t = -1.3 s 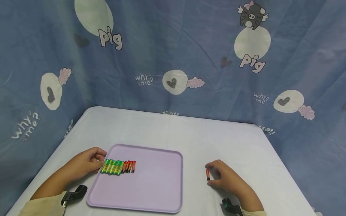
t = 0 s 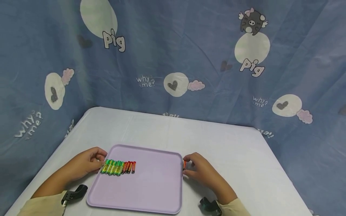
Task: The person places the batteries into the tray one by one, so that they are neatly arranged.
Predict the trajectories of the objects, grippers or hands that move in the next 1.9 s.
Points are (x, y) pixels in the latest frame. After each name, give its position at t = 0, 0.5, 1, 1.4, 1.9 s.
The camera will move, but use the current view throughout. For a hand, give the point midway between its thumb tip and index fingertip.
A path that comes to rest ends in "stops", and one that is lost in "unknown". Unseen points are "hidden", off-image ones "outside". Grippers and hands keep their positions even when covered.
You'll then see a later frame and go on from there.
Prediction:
red and black battery: (184, 166) (159, 158) (145, 162) (139, 165) (136, 167)
right hand: (178, 165) (154, 159) (141, 163) (135, 166) (130, 168)

